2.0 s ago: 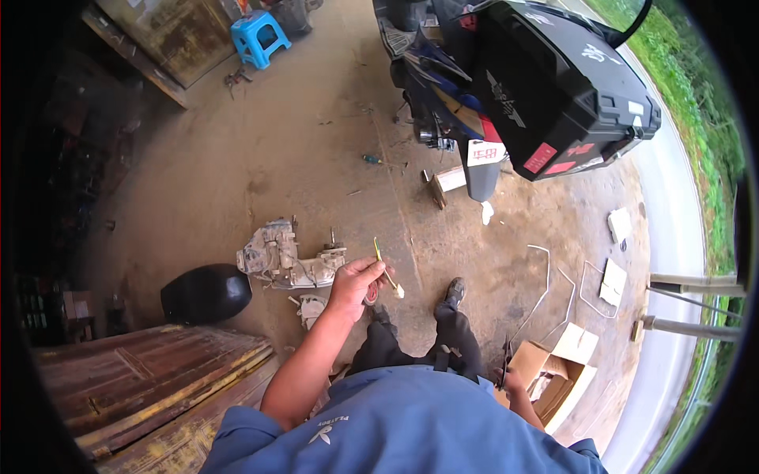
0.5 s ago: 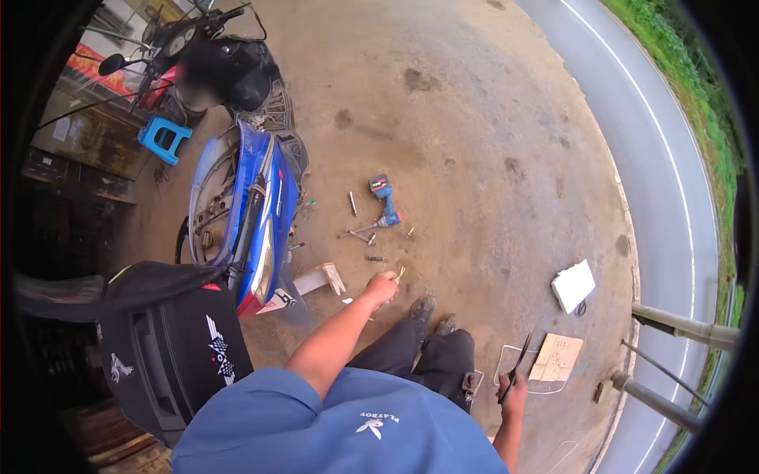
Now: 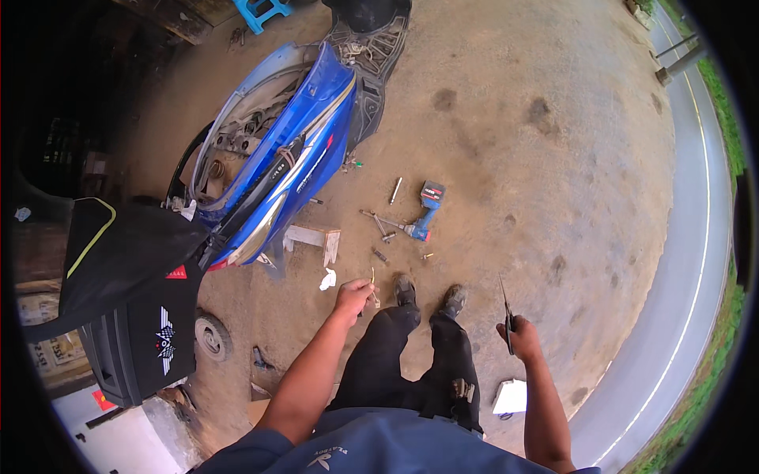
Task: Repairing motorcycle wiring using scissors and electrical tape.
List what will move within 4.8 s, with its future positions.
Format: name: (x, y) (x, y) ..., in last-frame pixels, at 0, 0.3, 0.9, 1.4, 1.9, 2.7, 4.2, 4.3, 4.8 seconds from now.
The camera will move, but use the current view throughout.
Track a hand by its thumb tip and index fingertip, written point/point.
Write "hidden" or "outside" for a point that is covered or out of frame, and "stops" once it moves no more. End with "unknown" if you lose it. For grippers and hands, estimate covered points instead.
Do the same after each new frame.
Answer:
black-handled scissors: (509, 318) (477, 245) (419, 165) (415, 167) stops
white connector with short coloured wires: (375, 292) (394, 261) (388, 195) (375, 189) (352, 217) (361, 222) hidden hidden (371, 228)
roll of black electrical tape: hidden hidden (383, 202) (371, 214) (358, 227) hidden hidden hidden hidden
black-sleeved wiring harness: (349, 164) (349, 164) (349, 164) (342, 170) (333, 208) (332, 215) (349, 191) (346, 191) (341, 190)
green plastic connector: (358, 164) (358, 164) (358, 164) (359, 166) (361, 180) (365, 209) hidden hidden hidden
left hand: (371, 286)/(375, 289) (390, 253)/(394, 252) (381, 191)/(383, 191) (369, 187)/(370, 184) (349, 209)/(352, 211) (367, 217)/(369, 225) (381, 221)/(381, 216) (378, 220)/(379, 216) (375, 215)/(374, 211)
right hand: (497, 328)/(508, 331) (476, 262)/(490, 260) (433, 168)/(437, 160) (360, 169)/(362, 161) (369, 206)/(370, 204) (369, 212)/(371, 206) (394, 219)/(400, 211) (393, 219)/(400, 210) (391, 212)/(394, 205)

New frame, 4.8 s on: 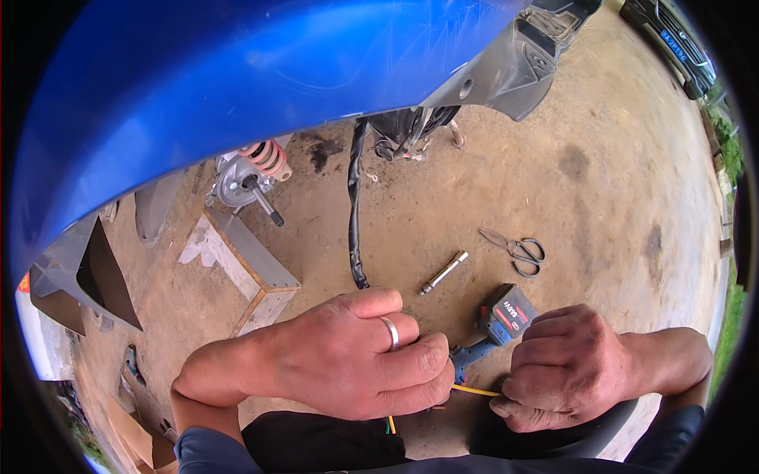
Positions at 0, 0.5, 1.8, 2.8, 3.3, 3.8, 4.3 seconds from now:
black-handled scissors: (515, 249) (515, 249) (508, 247) (438, 351) (407, 342) (406, 331) (400, 336)
white connector with short coloured wires: (391, 424) (386, 371) (360, 387) (324, 402) (337, 406) (330, 405) (309, 400)
roll of black electrical tape: hidden hidden (347, 401) (318, 421) (330, 418) (328, 420) (317, 431)
black-sleeved wiring harness: (355, 231) (331, 214) (337, 252) (307, 259) (317, 261) (311, 259) (312, 239)
green plastic connector: hidden (520, 364) (372, 395) (286, 438) (291, 428) (276, 433) (263, 415)
left hand: (426, 377)/(433, 370) (417, 349)/(420, 333) (371, 340)/(376, 337) (319, 357)/(334, 350) (318, 353)/(349, 356) (263, 351)/(334, 355) (223, 367)/(294, 375)
right hand: (495, 405)/(524, 391) (496, 376)/(516, 357) (533, 261)/(529, 242) (432, 398)/(446, 366) (395, 388)/(418, 376) (397, 377)/(412, 378) (391, 386)/(410, 388)

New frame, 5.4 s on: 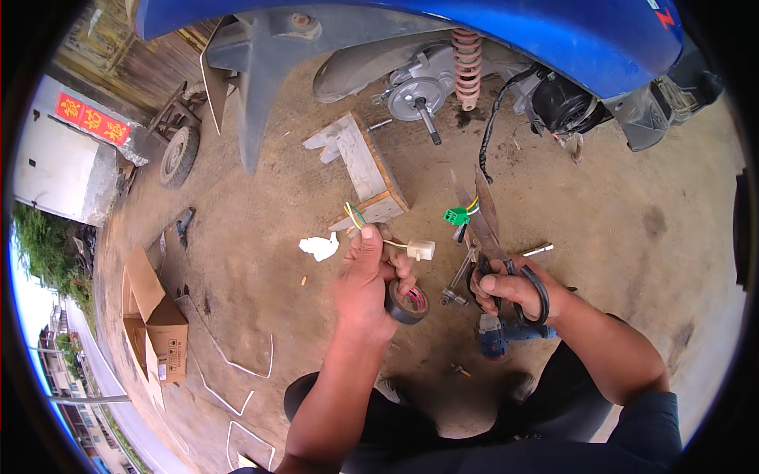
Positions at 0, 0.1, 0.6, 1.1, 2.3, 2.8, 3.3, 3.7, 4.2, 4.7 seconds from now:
black-handled scissors: (495, 252) (490, 255) (486, 256) (486, 262) (475, 276) (474, 275) (485, 273) (494, 273) (559, 287) (618, 259)
white connector with short coloured wires: (401, 244) (400, 250) (393, 252) (407, 269) (415, 278) (415, 279) (408, 286) (438, 271) (479, 250) (519, 227)
roll of black electrical tape: (407, 302) (412, 303) (415, 309) (419, 311) (411, 315) (412, 313) (398, 317) (428, 302) (468, 278) (509, 251)
black-sleeved wiring harness: (485, 148) (485, 148) (485, 148) (485, 148) (483, 164) (476, 162) (525, 130) (525, 130) (561, 134) (675, 154)
green plastic connector: (457, 216) (457, 216) (457, 216) (457, 216) hidden hidden (425, 263) (420, 338) stops
left hand: (364, 226)/(389, 233) (367, 228)/(393, 234) (375, 230)/(397, 237) (381, 220)/(408, 237) (435, 243)/(438, 247) (434, 243)/(435, 249) (425, 262)/(427, 268) (429, 306)/(419, 305) (510, 185)/(517, 168) (544, 205)/(534, 207)
right hand: (482, 285)/(487, 293) (480, 286)/(483, 295) (472, 289)/(479, 299) (471, 290)/(479, 300) (460, 296)/(483, 290) (463, 295)/(484, 300) (479, 293)/(499, 289) (507, 294)/(527, 277) (573, 311)/(583, 291) (616, 282)/(626, 273)

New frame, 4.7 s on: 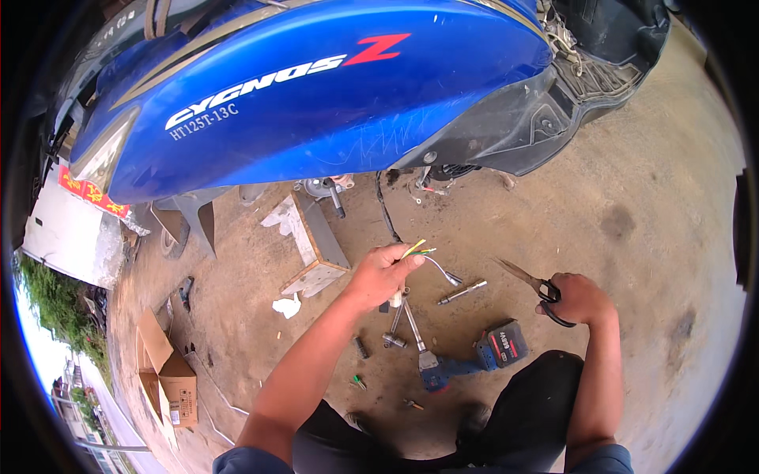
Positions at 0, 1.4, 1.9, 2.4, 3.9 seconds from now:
black-handled scissors: (540, 287) (403, 257) (394, 285) (424, 253) (425, 270)
white connector with short coloured wires: (400, 282) (344, 291) (335, 291) (370, 300) (348, 335)
roll of black electrical tape: (384, 306) hidden (339, 337) hidden (369, 354)
black-sleeved wiring harness: (389, 223) (207, 227) (236, 230) (291, 253) (285, 231)
left hand: (423, 258)/(423, 259) (356, 280)/(358, 280) (339, 270)/(344, 273) (374, 299)/(376, 307) (349, 272)/(349, 263)
right hand: (539, 311)/(555, 298) (365, 280)/(370, 280) (367, 295)/(377, 288) (394, 267)/(401, 263) (390, 277)/(410, 273)

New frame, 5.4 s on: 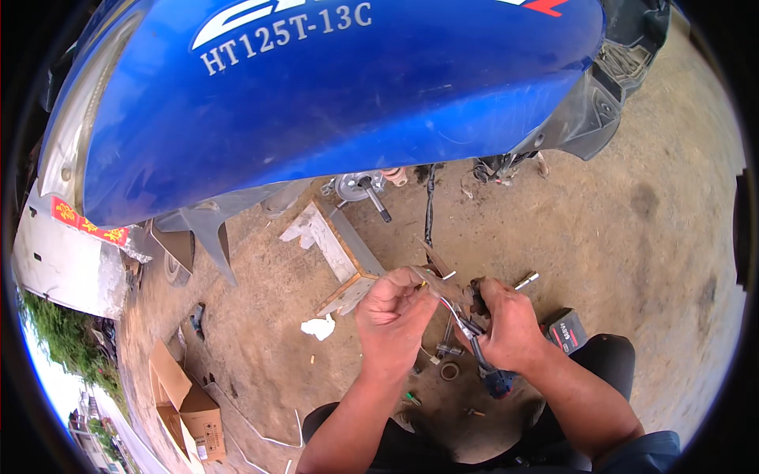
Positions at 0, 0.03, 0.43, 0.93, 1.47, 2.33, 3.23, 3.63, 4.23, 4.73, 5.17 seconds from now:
black-handled scissors: (460, 296) (461, 296) (460, 295) (460, 296) (458, 297) (460, 296) (496, 279) (482, 282) (465, 288) stops
black-sleeved wiring harness: (428, 219) (429, 219) (436, 219) (435, 219) (429, 218) (434, 220) (432, 225) (446, 227) (443, 222) (445, 224) (438, 222)
left hand: (433, 295)/(425, 278) (433, 295)/(426, 278) (438, 294)/(433, 277) (435, 295)/(429, 277) (435, 296)/(430, 276) (440, 297)/(433, 283) (457, 293)/(448, 281) (432, 285)/(450, 278) (423, 286)/(427, 278) (429, 288)/(423, 280) (413, 289)/(411, 270)
right hand: (464, 325)/(482, 304) (464, 325)/(483, 303) (468, 327)/(479, 296) (466, 327)/(482, 304) (460, 324)/(483, 307) (462, 323)/(485, 300) (470, 295)/(482, 300) (468, 302)/(490, 291) (462, 311)/(483, 295) (465, 314)/(484, 291) (468, 312)/(484, 288)

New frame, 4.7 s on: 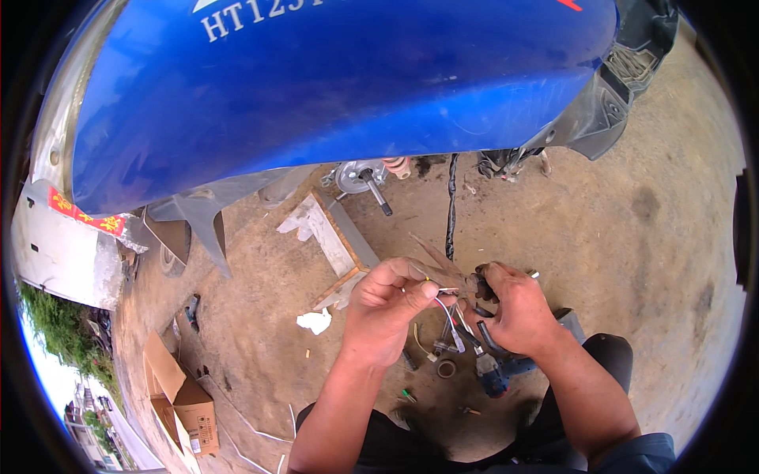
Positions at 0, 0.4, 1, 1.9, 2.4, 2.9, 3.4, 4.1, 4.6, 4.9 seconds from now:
black-handled scissors: (463, 282) (464, 285) (465, 284) (459, 290) (455, 292) (456, 295) (457, 293) (455, 294) (458, 298) (461, 299)
black-sleeved wiring harness: (451, 219) (443, 217) (444, 216) (440, 222) (434, 219) (435, 221) (429, 220) (432, 222) (432, 220) (420, 219)
left hand: (432, 285)/(426, 277) (416, 286)/(414, 266) (419, 280)/(421, 265) (423, 292)/(420, 275) (424, 293)/(423, 275) (425, 296)/(423, 273) (430, 292)/(429, 281) (425, 288)/(428, 279) (438, 300)/(422, 279) (446, 295)/(425, 286)
right hand: (466, 313)/(486, 289) (469, 311)/(487, 286) (469, 309)/(488, 288) (469, 318)/(485, 290) (463, 320)/(480, 296) (458, 323)/(482, 303) (460, 317)/(482, 290) (461, 316)/(481, 289) (457, 323)/(484, 308) (460, 323)/(487, 314)

